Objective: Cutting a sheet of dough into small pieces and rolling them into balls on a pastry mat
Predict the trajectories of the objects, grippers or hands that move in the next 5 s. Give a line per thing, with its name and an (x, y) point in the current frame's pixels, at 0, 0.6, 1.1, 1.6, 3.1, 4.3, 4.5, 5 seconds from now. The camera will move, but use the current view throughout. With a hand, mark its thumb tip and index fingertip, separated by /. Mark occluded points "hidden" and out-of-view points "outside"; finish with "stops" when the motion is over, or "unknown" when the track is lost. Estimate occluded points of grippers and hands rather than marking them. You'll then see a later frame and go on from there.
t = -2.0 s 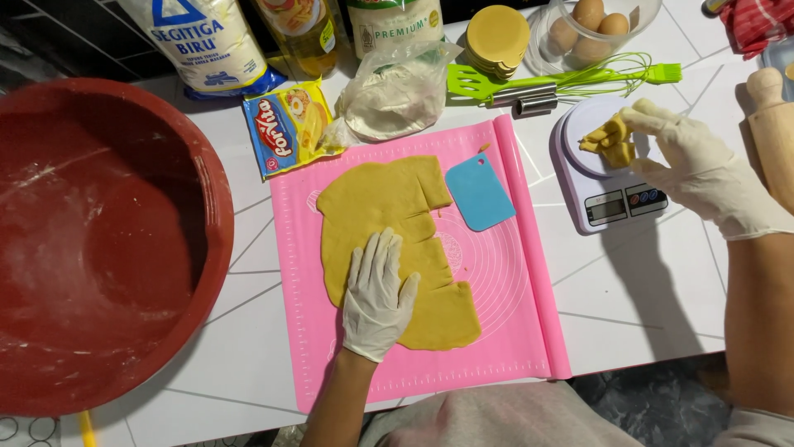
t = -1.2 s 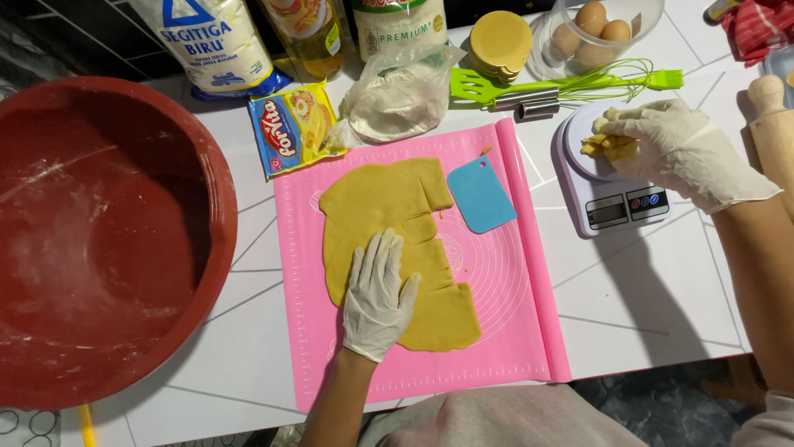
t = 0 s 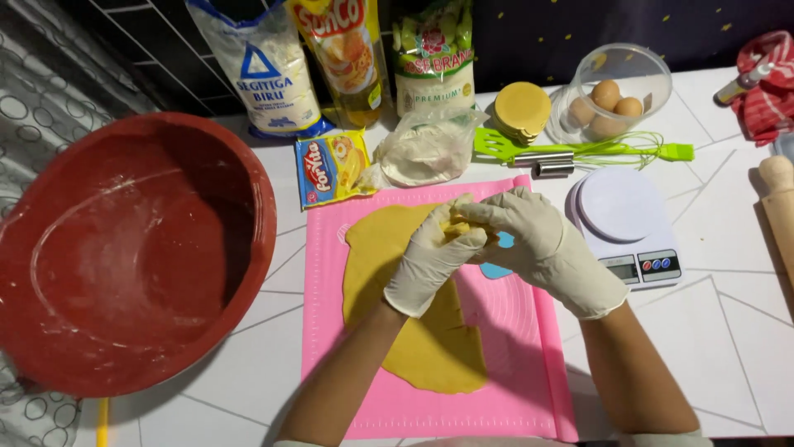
small lump of yellow dough: (462, 230) (448, 202) (443, 207) (448, 230) (406, 233) (415, 214) (397, 219) (399, 202)
left hand: (480, 220)/(482, 202) (451, 201)/(455, 186) (461, 215)/(451, 178) (418, 203)/(422, 204) (382, 173)/(390, 213) (406, 176)/(419, 185) (369, 167)/(390, 199) (378, 170)/(401, 167)
right hand: (475, 249)/(466, 215) (458, 216)/(464, 191) (459, 212)/(462, 203) (439, 251)/(438, 198) (483, 187)/(471, 189) (483, 203)/(484, 175) (496, 185)/(483, 180) (515, 159)/(486, 172)

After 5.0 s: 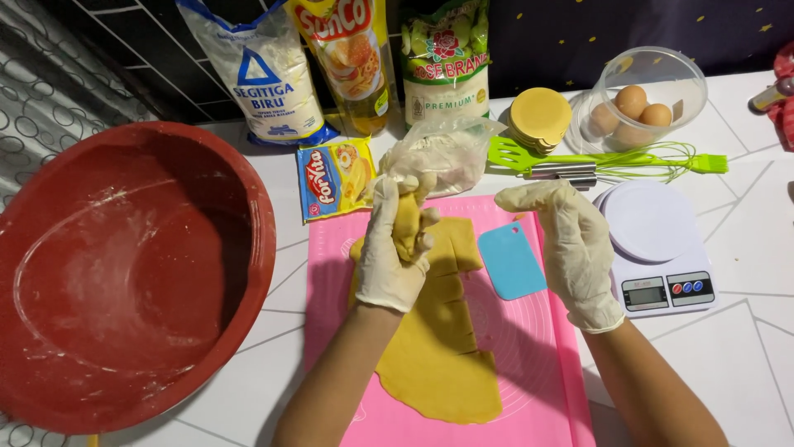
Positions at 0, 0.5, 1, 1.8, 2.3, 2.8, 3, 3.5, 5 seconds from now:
small lump of yellow dough: (407, 221) (420, 222) (404, 246) (414, 223) (413, 239) (410, 233) (407, 257) (410, 252) (402, 239)
left hand: (384, 187)/(409, 183) (401, 184)/(417, 193) (384, 192)/(399, 229) (391, 191)/(414, 192) (381, 188)/(410, 208) (390, 193)/(415, 194) (374, 193)/(399, 231) (386, 193)/(404, 234) (386, 193)/(410, 216)
right hand: (540, 183)/(506, 195) (541, 191)/(504, 210) (543, 193)/(501, 215) (543, 195)/(501, 216) stops

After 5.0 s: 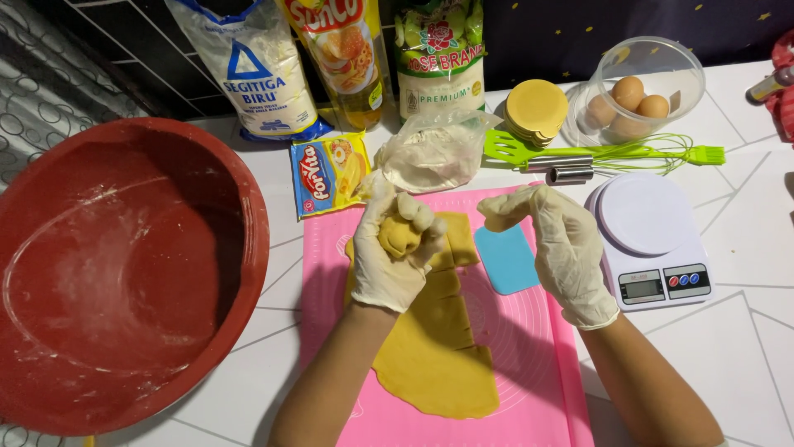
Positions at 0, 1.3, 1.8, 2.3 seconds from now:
small lump of yellow dough: (398, 235) (462, 267) (473, 279) (474, 280)
left hand: (381, 188)/(406, 211) (419, 225)/(446, 185) (429, 212)/(471, 188) (455, 203)/(478, 196)
right hand: (532, 188)/(492, 212) (521, 256)/(455, 184) (492, 211)/(473, 167) (486, 211)/(465, 172)

